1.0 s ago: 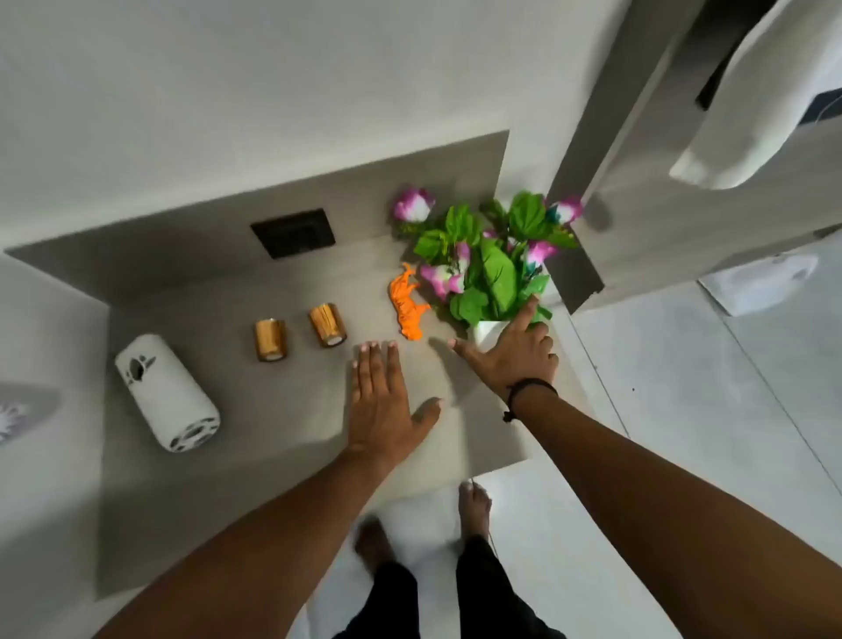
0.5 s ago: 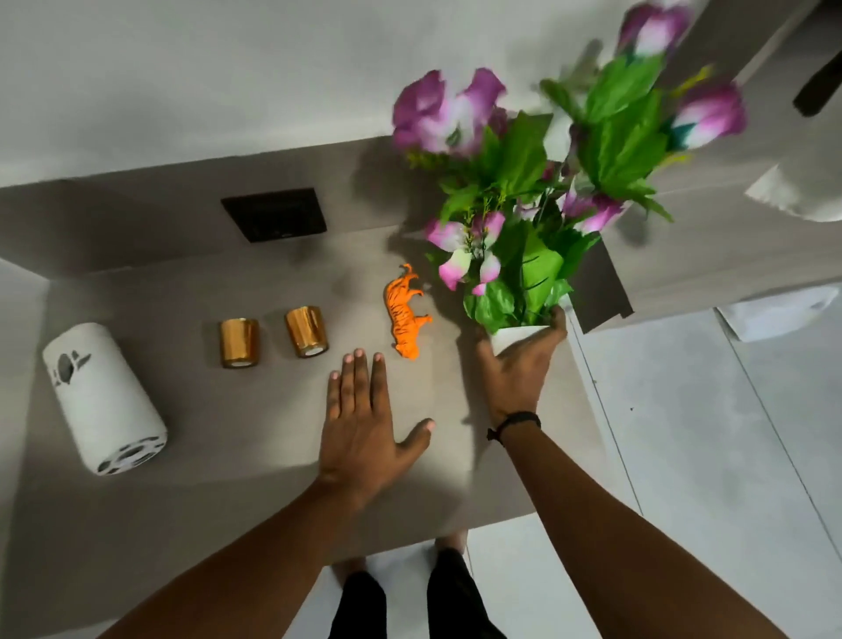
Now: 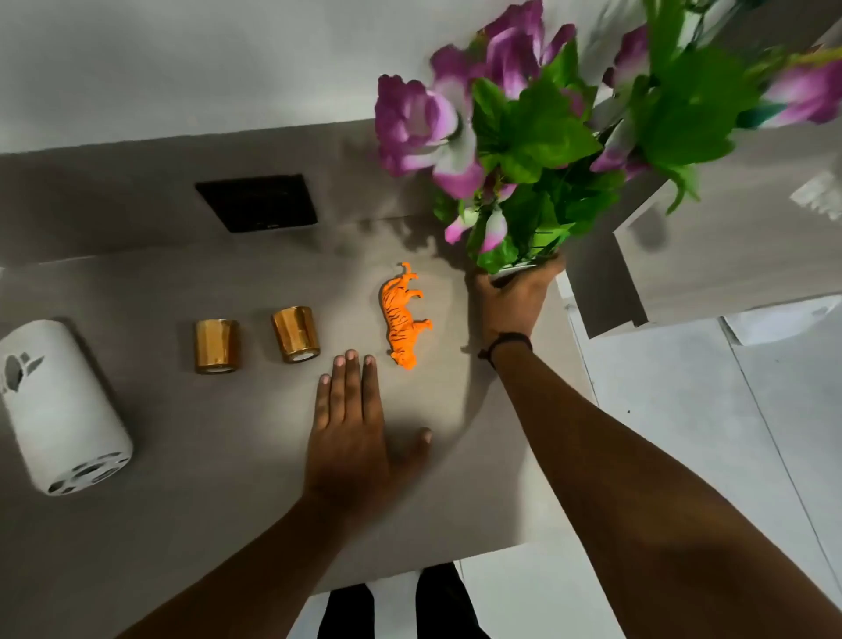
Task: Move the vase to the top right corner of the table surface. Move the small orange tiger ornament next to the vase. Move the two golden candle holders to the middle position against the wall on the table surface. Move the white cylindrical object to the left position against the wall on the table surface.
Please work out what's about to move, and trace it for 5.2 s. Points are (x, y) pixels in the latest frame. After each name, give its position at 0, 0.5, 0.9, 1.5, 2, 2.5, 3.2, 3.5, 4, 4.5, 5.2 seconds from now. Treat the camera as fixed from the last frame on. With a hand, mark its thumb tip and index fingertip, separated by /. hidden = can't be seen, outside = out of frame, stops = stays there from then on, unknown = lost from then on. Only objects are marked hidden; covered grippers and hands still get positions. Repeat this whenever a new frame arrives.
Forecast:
white vase with purple flowers: (542, 191) (521, 209) stops
small orange tiger ornament: (399, 316) (398, 313) (432, 267) (431, 257) stops
golden candle holder: (216, 345) (216, 345) (216, 345) (216, 345) (223, 334) (231, 277) (226, 271) stops
golden candle holder: (296, 333) (296, 333) (296, 333) (296, 333) (291, 322) (323, 260) stops
white cylinder with lotus cutout: (62, 408) (62, 408) (62, 408) (62, 408) (62, 408) (62, 408) (56, 404) (46, 361) (3, 331) outside outside
left hand: (421, 426)/(362, 359) (421, 436)/(366, 360) (426, 414)/(367, 346) (365, 418)/(335, 387) (251, 338)/(227, 354) (259, 290)/(217, 277) (89, 386)/(10, 418) (103, 363)/(66, 383) (82, 333)/(2, 348) (59, 285)/outside (72, 321)/outside
right hand: (476, 272)/(543, 244) (392, 370)/(398, 340) (429, 304)/(437, 294) (407, 330)/(414, 344) (268, 339)/(300, 324) (307, 284)/(335, 253) (238, 404)/(257, 334) (243, 403)/(257, 334) (248, 400)/(259, 333) (249, 401)/(261, 335) (261, 386)/(291, 321)

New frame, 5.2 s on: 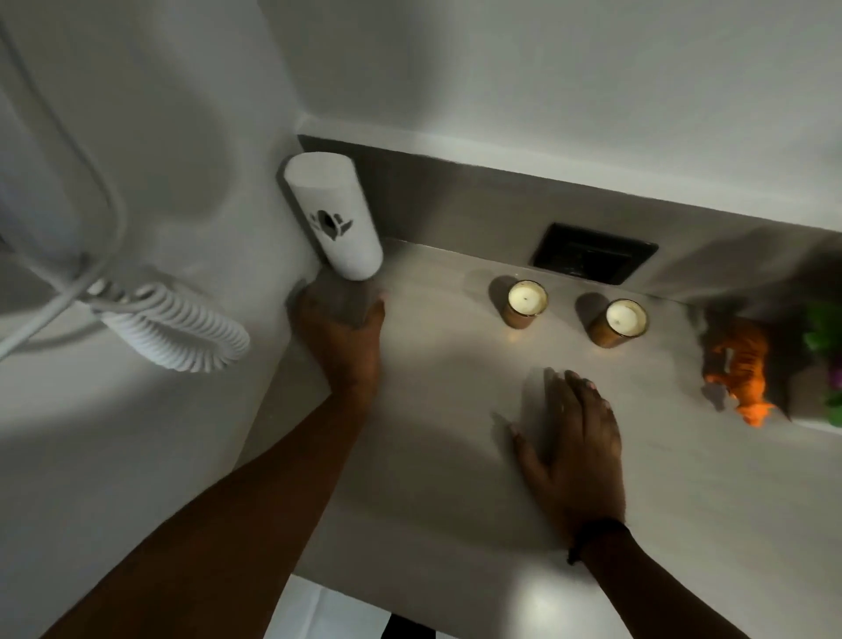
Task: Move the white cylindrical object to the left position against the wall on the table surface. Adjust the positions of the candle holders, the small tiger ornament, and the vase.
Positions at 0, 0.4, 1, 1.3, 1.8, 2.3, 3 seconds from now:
white vase with purple flowers: (822, 369) (822, 369) (822, 369) (822, 369) (822, 369) (822, 369) outside
small orange tiger ornament: (746, 372) (746, 372) (746, 372) (746, 372) (738, 367) (724, 358) (724, 358)
golden candle holder: (524, 303) (524, 303) (528, 285) stops
golden candle holder: (620, 323) (620, 323) (621, 306) stops
left hand: (387, 297)/(323, 285) (545, 338)/(488, 306) (540, 307)/(492, 288) (562, 364)/(497, 317) (606, 409)/(578, 339) stops
right hand: (518, 424)/(561, 373) (587, 345)/(650, 338) (592, 317)/(629, 306) (649, 398)/(671, 401) (721, 372)/(734, 382) (712, 377)/(768, 387) (798, 394)/outside

